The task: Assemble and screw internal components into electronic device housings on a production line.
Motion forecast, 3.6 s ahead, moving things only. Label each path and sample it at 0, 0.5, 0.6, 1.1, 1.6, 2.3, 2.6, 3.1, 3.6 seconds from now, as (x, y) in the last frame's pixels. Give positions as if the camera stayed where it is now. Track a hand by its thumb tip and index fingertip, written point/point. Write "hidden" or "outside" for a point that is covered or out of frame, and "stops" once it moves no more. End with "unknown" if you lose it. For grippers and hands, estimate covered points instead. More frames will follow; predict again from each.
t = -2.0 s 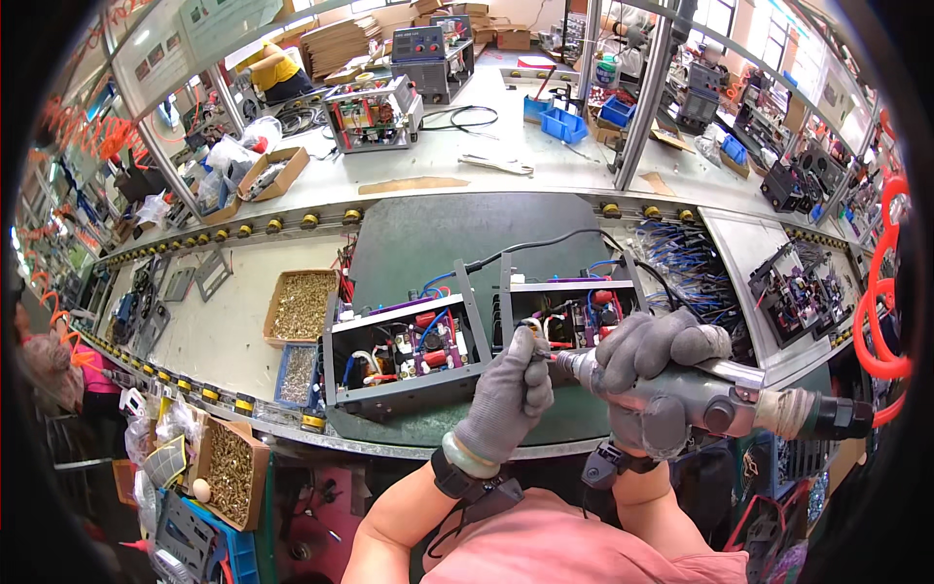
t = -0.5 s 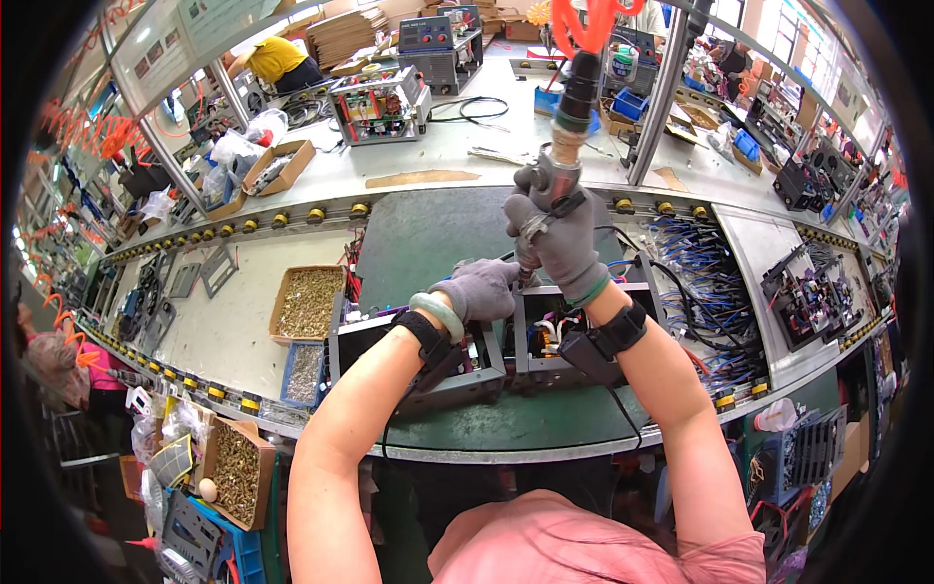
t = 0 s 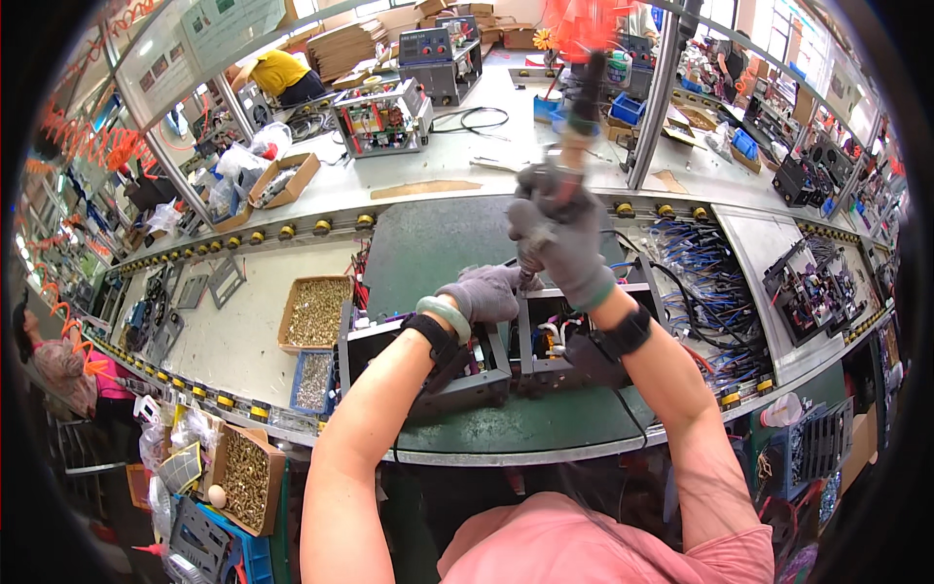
pneumatic screwdriver with orange hose: (559, 197) (723, 393) (702, 399) (584, 364) (537, 225) (556, 213) (589, 277) (796, 403) (828, 429)
dark gray open device housing: (420, 362) (420, 362) (420, 362) (423, 332) (423, 225) (420, 241) (414, 309) (414, 309) hidden
dark gray open device housing: (584, 336) (584, 336) (584, 336) (594, 311) (571, 219) (563, 205) (573, 276) stops
green conveyor pallet: (474, 304) (474, 304) (474, 304) (474, 304) (474, 304) (474, 304) (474, 304) (474, 304) (528, 340)
left hand: (508, 304)/(525, 283) (477, 329)/(493, 289) (440, 349)/(446, 311) (417, 387)/(423, 350) (420, 265)/(408, 225) (453, 270)/(433, 263) (439, 332)/(423, 315) (667, 389)/(668, 375) (570, 371)/(556, 367)
right hand: (511, 208)/(522, 183) (690, 414)/(692, 362) (659, 419)/(678, 376) (577, 382)/(579, 342) (550, 257)/(552, 217) (568, 243)/(563, 219) (589, 317)/(582, 287) (767, 405)/(788, 377) (816, 411)/(834, 406)

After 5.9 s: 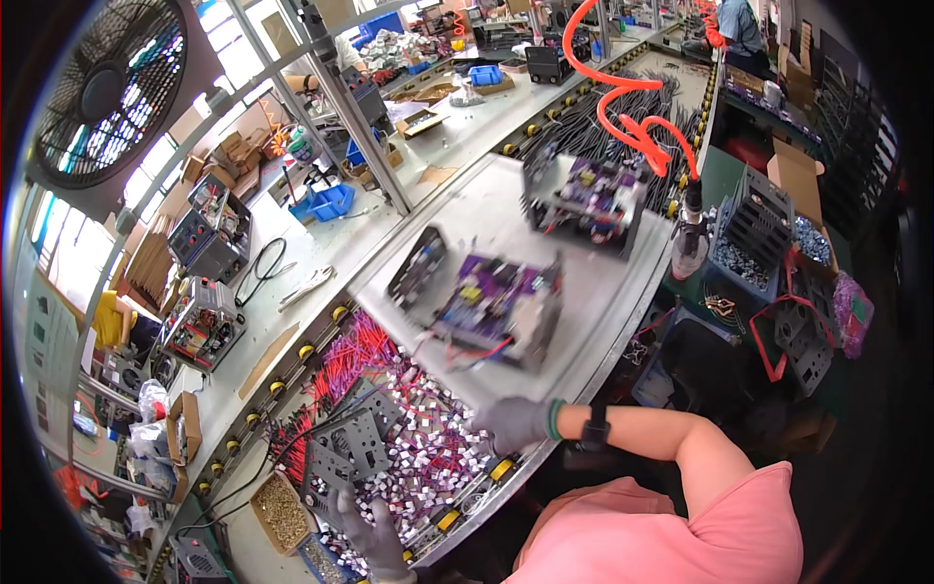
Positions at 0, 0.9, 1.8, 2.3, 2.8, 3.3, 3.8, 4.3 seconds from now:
white conveyor pallet: (518, 285) (395, 412) stops
open chassis with purple circuit board: (482, 299) (340, 468) (350, 505) stops
open chassis with purple circuit board: (587, 201) (414, 329) (440, 360) stops
green-handled wire cutters: (545, 312) (545, 312) (576, 305) (547, 387) (500, 420) (463, 517) (427, 541) (435, 542)
left hand: (371, 508)/(344, 490) (265, 456)/(270, 478) (495, 446)/(511, 433) (489, 415)/(501, 411) (485, 430)/(488, 435) (394, 564)/(389, 555) (384, 552)/(375, 543) (392, 560)/(380, 552)
right hand: (490, 436)/(485, 419) (474, 352)/(484, 308) (577, 316)/(574, 315) (570, 403)/(554, 381) (525, 422)/(520, 409) (490, 521)/(457, 499) (446, 540)/(432, 518) (462, 546)/(440, 524)

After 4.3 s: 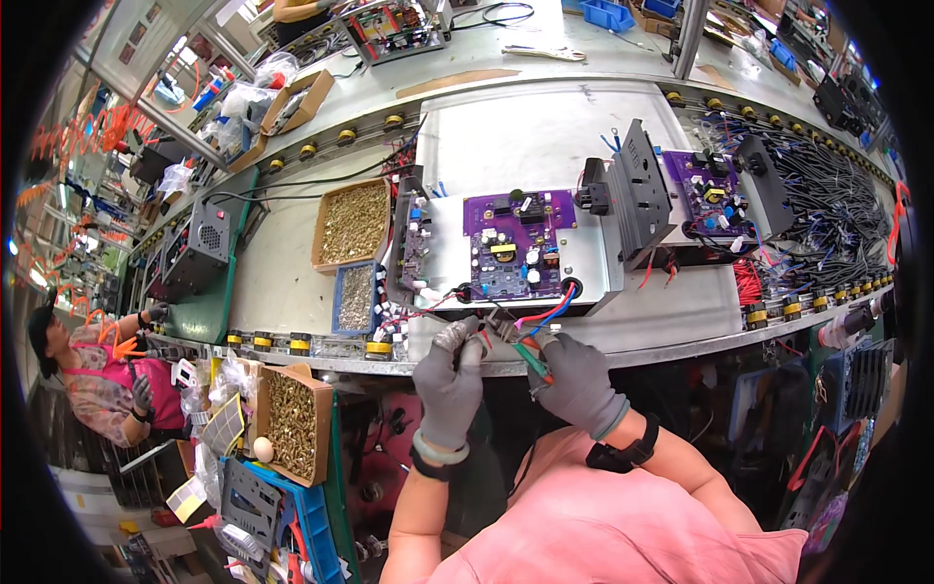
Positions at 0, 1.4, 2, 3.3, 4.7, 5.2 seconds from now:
open chassis with purple circuit board: (518, 245) (518, 245) (518, 245) (518, 245) (626, 253) (620, 250)
left hand: (471, 341)/(469, 323) (353, 334)/(356, 331) (411, 331)/(397, 300) (507, 246)/(493, 198) (591, 225)/(587, 205) (592, 227)/(584, 210)
right hand: (534, 378)/(538, 340) (770, 262)/(775, 245) (791, 253)/(794, 239) (662, 191)/(648, 179) (663, 195)/(662, 196) (652, 195)/(655, 194)

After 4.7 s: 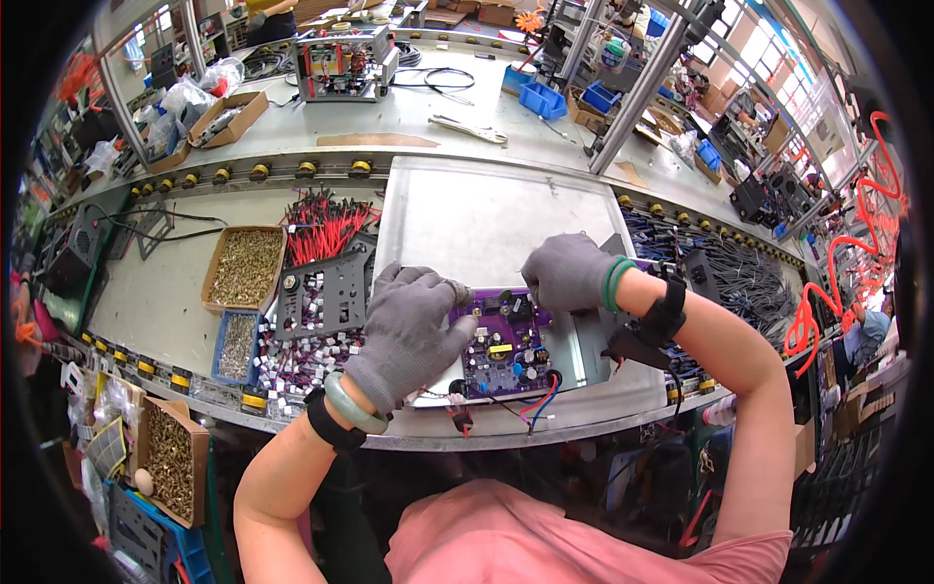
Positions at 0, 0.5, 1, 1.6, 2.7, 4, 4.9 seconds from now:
open chassis with purple circuit board: (499, 346) (490, 342) (489, 342) (494, 326) stops
left hand: (465, 320)/(464, 301) (465, 322)/(461, 305) (452, 322)/(456, 302) (523, 400)/(535, 368) (270, 519)/(256, 522) (269, 573)/(269, 582) (244, 571)/(241, 569)
right hand: (544, 294)/(544, 293) (533, 293)/(538, 290) (546, 369)/(533, 360) (559, 356)/(554, 344) outside unknown

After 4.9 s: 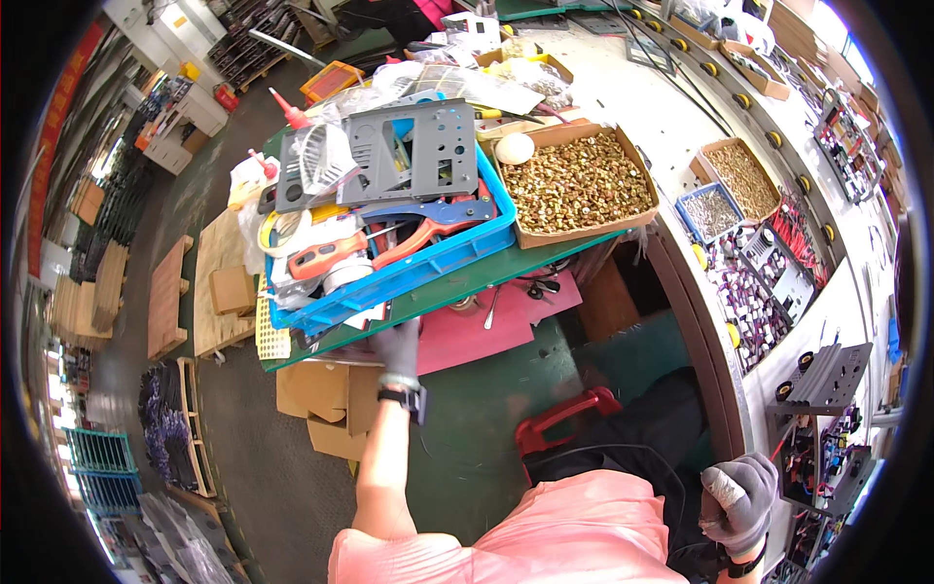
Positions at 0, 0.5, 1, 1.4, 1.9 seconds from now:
gray metal hand tool: hidden hidden (391, 343) (382, 320) (383, 325)
left hand: (407, 304)/(400, 298) (426, 336)/(443, 325) (421, 352)/(414, 358) (401, 305)/(405, 307) (375, 332)/(376, 337)
right hand: (712, 487)/(710, 474) (690, 477)/(678, 456) (691, 480)/(684, 463) unknown

